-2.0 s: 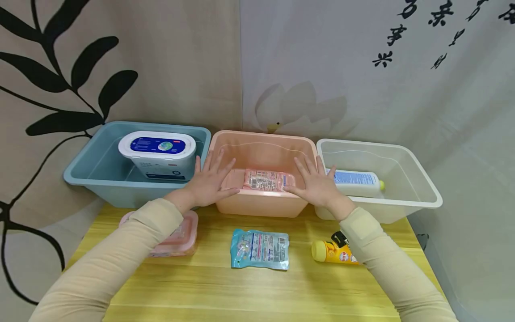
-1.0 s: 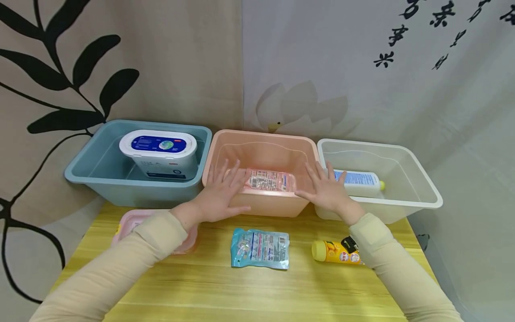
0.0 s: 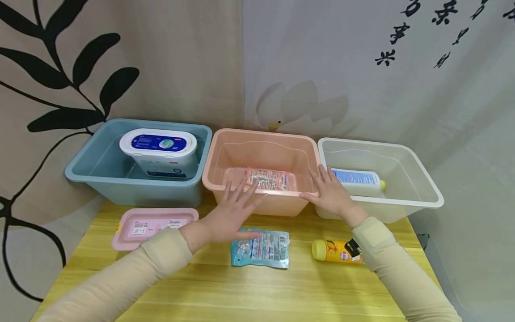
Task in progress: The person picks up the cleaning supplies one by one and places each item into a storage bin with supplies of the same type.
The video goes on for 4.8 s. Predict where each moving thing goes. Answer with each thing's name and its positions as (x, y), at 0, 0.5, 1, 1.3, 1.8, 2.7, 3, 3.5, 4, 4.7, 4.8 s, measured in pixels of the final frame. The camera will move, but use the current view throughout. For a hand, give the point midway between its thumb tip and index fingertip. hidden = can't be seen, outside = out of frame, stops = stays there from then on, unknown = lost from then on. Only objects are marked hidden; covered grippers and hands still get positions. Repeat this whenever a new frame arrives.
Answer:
light blue refill pouch: (261, 250) (261, 250) (261, 250) (261, 250) (261, 250) (262, 245) (259, 242) (259, 240) (262, 236) (263, 230) (263, 228)
left hand: (261, 215) (271, 242) (273, 251) unknown

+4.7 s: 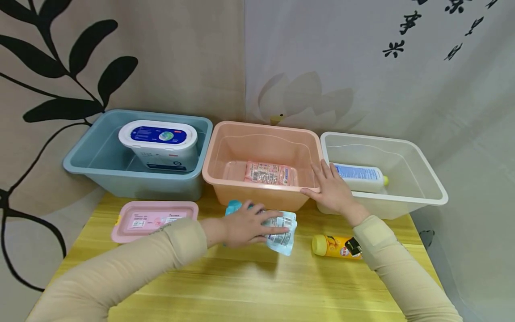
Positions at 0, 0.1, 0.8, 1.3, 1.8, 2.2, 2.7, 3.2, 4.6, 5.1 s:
light blue refill pouch: (262, 227) (262, 225) (261, 212) (259, 196) (257, 177) (256, 163) (259, 161) (258, 162) (250, 178) (250, 178)
left hand: (274, 236) (274, 234) (273, 220) (271, 204) (269, 184) (268, 170) (269, 166) (268, 167) (270, 163) (262, 161)

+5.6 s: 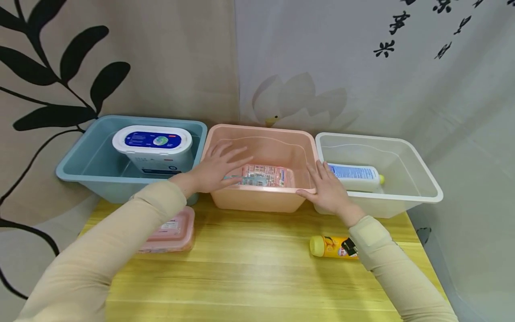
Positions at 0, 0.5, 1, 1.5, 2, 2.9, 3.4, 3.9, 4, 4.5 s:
pink lidded plastic box: (161, 233) (161, 233) (161, 233) (161, 233) (161, 233) (161, 233) (135, 229) (136, 229) (136, 228) (133, 223)
left hand: (244, 169) (229, 185) (207, 201) (190, 212) (176, 221) (167, 232) stops

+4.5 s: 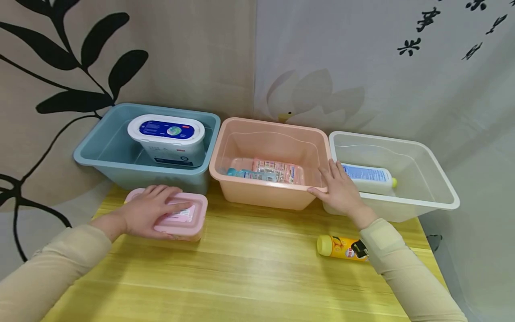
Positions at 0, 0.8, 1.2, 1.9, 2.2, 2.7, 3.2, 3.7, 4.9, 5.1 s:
pink lidded plastic box: (164, 213) (157, 204) (151, 195) (140, 172) (139, 169) (137, 144) (132, 129) (140, 132) (149, 138) (152, 139)
left hand: (180, 221) (175, 212) (172, 203) (165, 182) (164, 176) (160, 153) (159, 136) (161, 139) (167, 144) (169, 145)

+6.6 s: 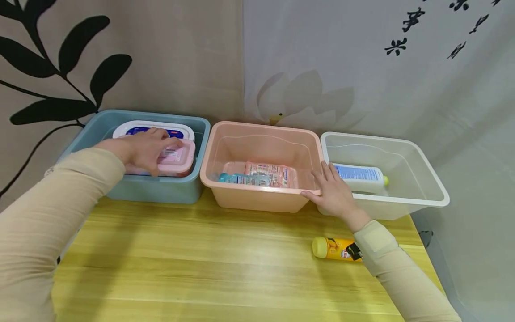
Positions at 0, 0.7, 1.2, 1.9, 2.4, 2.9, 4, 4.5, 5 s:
left hand: (169, 160) (167, 163) (167, 169) (159, 161) (173, 152) (196, 160) (218, 179) unknown

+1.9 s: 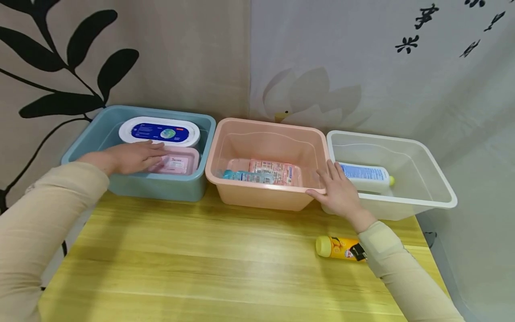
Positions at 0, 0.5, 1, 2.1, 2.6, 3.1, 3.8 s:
left hand: (164, 157) (179, 149) (201, 156) (222, 176) unknown

